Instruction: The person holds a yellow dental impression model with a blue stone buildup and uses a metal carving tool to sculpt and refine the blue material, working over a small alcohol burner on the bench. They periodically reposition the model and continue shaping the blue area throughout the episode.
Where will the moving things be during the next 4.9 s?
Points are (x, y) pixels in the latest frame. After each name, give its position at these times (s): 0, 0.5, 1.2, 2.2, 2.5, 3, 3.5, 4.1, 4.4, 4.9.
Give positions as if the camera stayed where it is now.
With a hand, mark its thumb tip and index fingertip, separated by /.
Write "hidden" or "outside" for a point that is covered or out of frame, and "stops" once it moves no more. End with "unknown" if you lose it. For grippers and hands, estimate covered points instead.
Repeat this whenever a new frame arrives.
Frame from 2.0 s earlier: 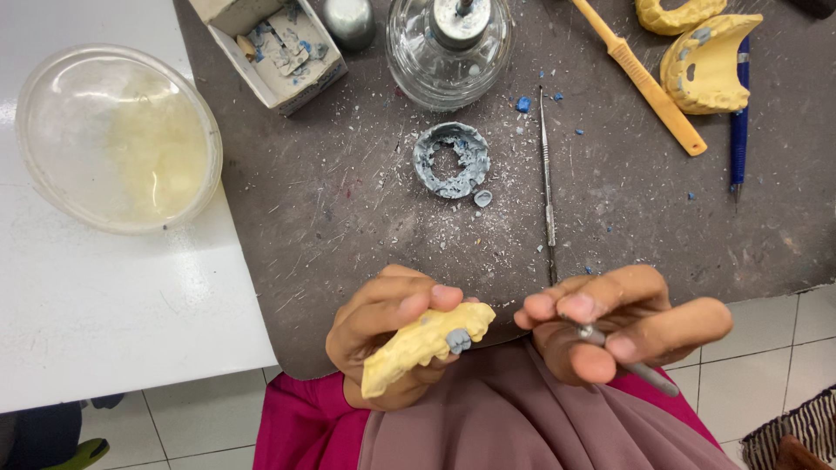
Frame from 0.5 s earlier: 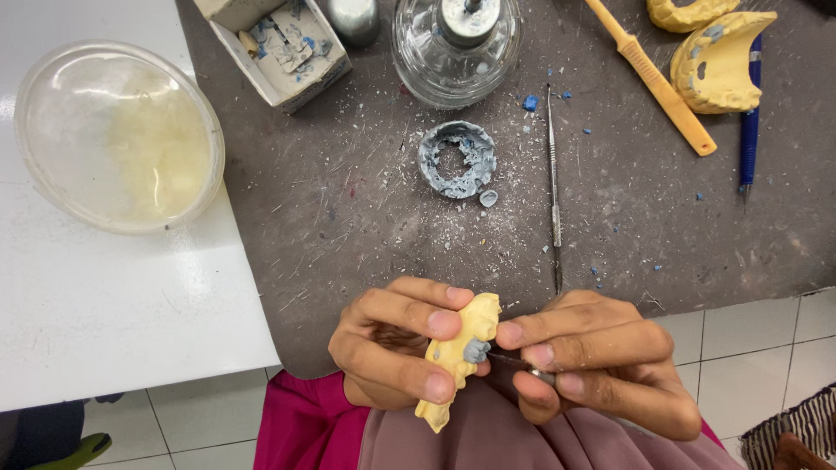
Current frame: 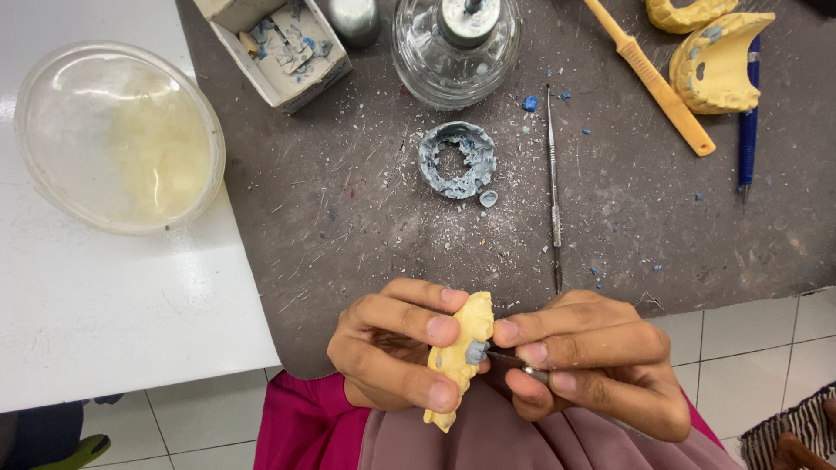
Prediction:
yellow half-arch dental model with blue tooth: (460, 356) (460, 358) (450, 361) (446, 357) (447, 357) (452, 355) (450, 355) (440, 355) (437, 354) (430, 339)
left hand: (480, 379)/(451, 392) (486, 378)/(451, 395) (487, 378)/(429, 353) (487, 364)/(427, 344) (489, 360)/(430, 347) (492, 354)/(435, 354) (492, 357)/(434, 356) (485, 371)/(423, 328) (481, 373)/(419, 325) (459, 376)/(433, 300)
right hand: (512, 372)/(564, 368) (514, 371)/(564, 364) (507, 371)/(552, 365) (500, 362)/(543, 357) (501, 364)/(542, 357) (505, 358)/(539, 354) (516, 354)/(548, 340) (495, 371)/(538, 361) (498, 367)/(542, 361) (509, 358)/(557, 350)

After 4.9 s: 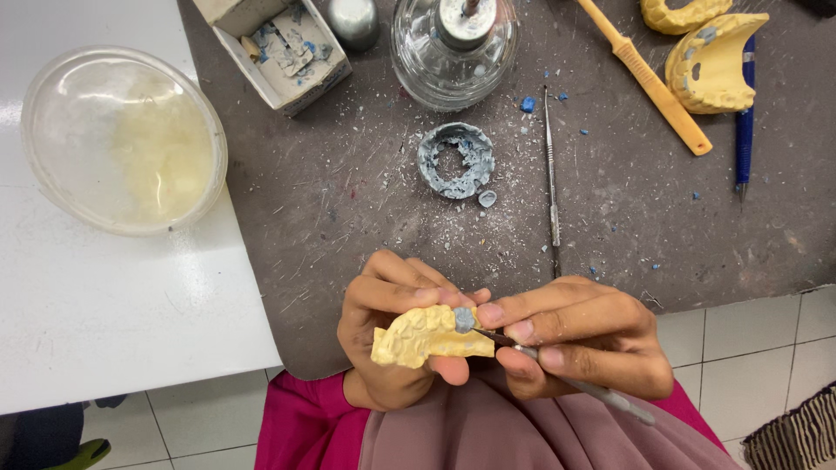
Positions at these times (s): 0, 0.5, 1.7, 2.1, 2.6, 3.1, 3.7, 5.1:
yellow half-arch dental model with blue tooth: (430, 336) (428, 335) (447, 341) (451, 345) (488, 323) (486, 309) (477, 313) (470, 314)
silver craft knife: (564, 375) (565, 371) (557, 380) (556, 381) (587, 350) (600, 336) (621, 339) (613, 343)
left hand: (458, 371)/(432, 297) (461, 370)/(431, 294) (486, 353)/(424, 329) (486, 355)/(422, 337) (505, 379)/(458, 315) (485, 345)/(433, 269) (483, 344)/(435, 296) (487, 346)/(431, 295)
right hand: (507, 354)/(553, 345) (504, 353)/(546, 344) (504, 367)/(546, 359) (502, 372)/(549, 360) (553, 324)/(619, 322) (563, 345)/(612, 315) (525, 342)/(586, 317) (506, 340)/(569, 322)

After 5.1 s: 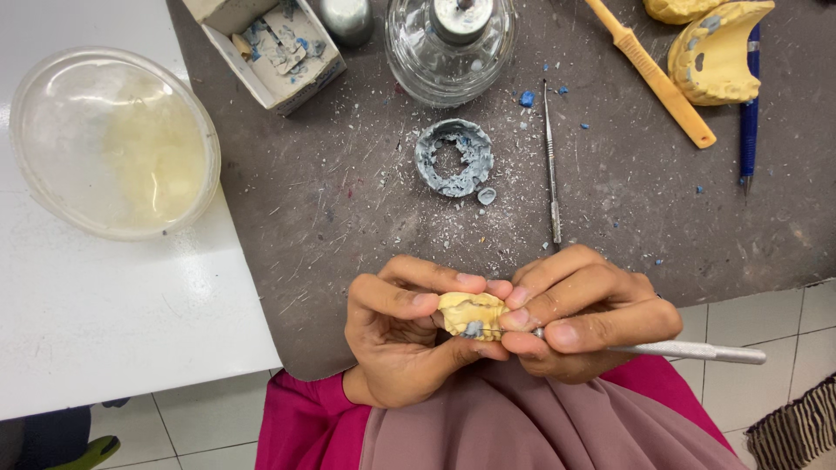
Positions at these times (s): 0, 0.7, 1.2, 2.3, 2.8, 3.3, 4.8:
silver craft knife: (620, 345) (621, 345) (634, 346) (587, 345) (586, 342) (590, 343) (594, 332)
left hand: (489, 348)/(431, 297) (487, 347)/(433, 297) (487, 359)/(422, 293) (461, 349)/(439, 252) (457, 353)/(438, 253) (461, 351)/(439, 252) (496, 376)/(450, 295)
right hand: (509, 341)/(574, 323) (510, 344)/(573, 323) (555, 373)/(603, 329) (534, 336)/(588, 316) (535, 332)/(584, 310) (538, 339)/(585, 317) (521, 358)/(552, 315)

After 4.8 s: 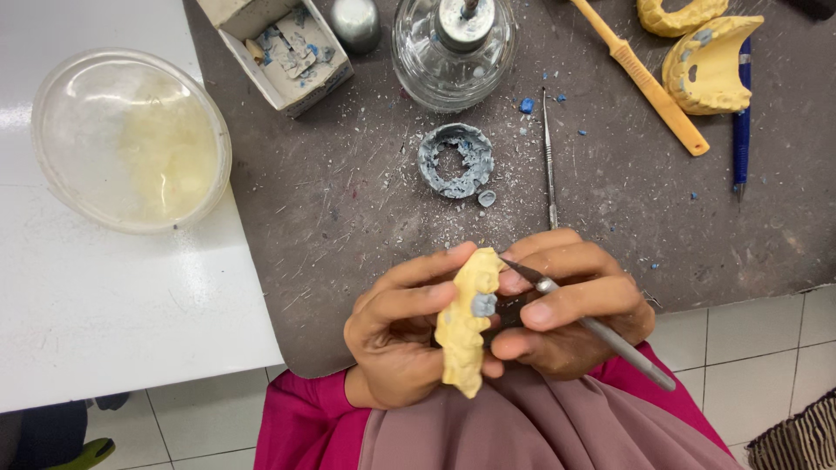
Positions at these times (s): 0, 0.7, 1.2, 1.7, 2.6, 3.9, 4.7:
yellow half-arch dental model with blue tooth: (468, 319) (427, 343) (442, 351) stops
silver craft knife: (588, 322) (584, 367) (584, 360) (579, 358) (576, 355) (567, 375) (571, 372)
left hand: (494, 368)/(450, 288) (425, 389)/(428, 302) (475, 393)/(441, 309) (482, 391)/(447, 314) (478, 387)/(448, 310) (477, 379)/(442, 312) (479, 377)/(447, 307)
right hand: (518, 347)/(547, 307) (517, 362)/(575, 353) (511, 351)/(566, 337) (510, 353)/(558, 333) (506, 347)/(552, 331) (499, 366)/(538, 349) (505, 353)/(544, 341)

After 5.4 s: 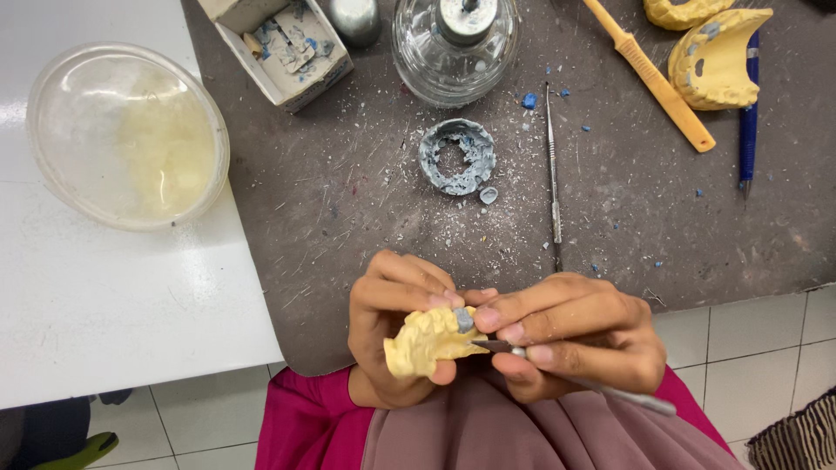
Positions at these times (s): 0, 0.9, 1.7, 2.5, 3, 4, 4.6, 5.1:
yellow half-arch dental model with blue tooth: (432, 341) (442, 297) (439, 308) (442, 306) (444, 309) (438, 304) (441, 307) (434, 327)
silver craft knife: (572, 375) (600, 333) (601, 340) (604, 335) (603, 345) (606, 338) (606, 341) (593, 356)
left hand: (449, 376)/(435, 293) (403, 297)/(467, 270) (407, 316)/(448, 284) (406, 311)/(455, 281) (408, 313)/(454, 283) (401, 303)/(456, 271) (404, 311)/(454, 276) (449, 358)/(435, 286)
right hand: (500, 361)/(547, 346) (527, 339)/(560, 301) (514, 337)/(554, 310) (517, 330)/(558, 308) (519, 338)/(569, 313) (515, 336)/(556, 308) (511, 337)/(559, 313) (554, 351)/(604, 319)

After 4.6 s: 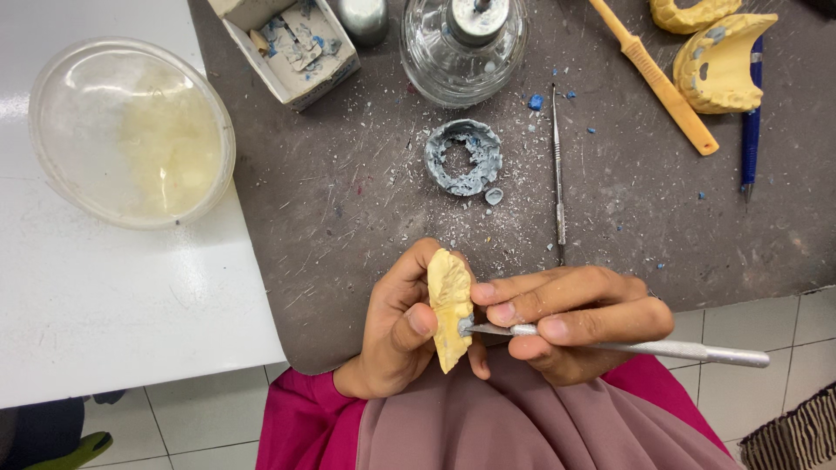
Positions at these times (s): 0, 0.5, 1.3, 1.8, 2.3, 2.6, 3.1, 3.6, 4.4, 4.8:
yellow half-arch dental model with blue tooth: (449, 308) (444, 328) (459, 312) (461, 312) (462, 312) (460, 310) (455, 305) (466, 302) stops
silver craft knife: (617, 342) (604, 357) (604, 338) (602, 338) (603, 344) (601, 344) (600, 350) (599, 340) stops
left hand: (414, 312)/(461, 277) (460, 359)/(444, 287) (429, 321)/(463, 284) (439, 324)/(456, 283) (441, 320)/(463, 283) (438, 320)/(464, 282) (428, 307)/(479, 285) (435, 292)/(495, 295) (430, 291)/(489, 286) (433, 293)/(491, 281)
right hand: (521, 338)/(569, 314) (564, 352)/(614, 321) (541, 334)/(587, 306) (538, 332)/(586, 307) (534, 337)/(586, 318) (533, 338)/(587, 318) (536, 337)/(593, 317) (529, 337)/(575, 314) stops

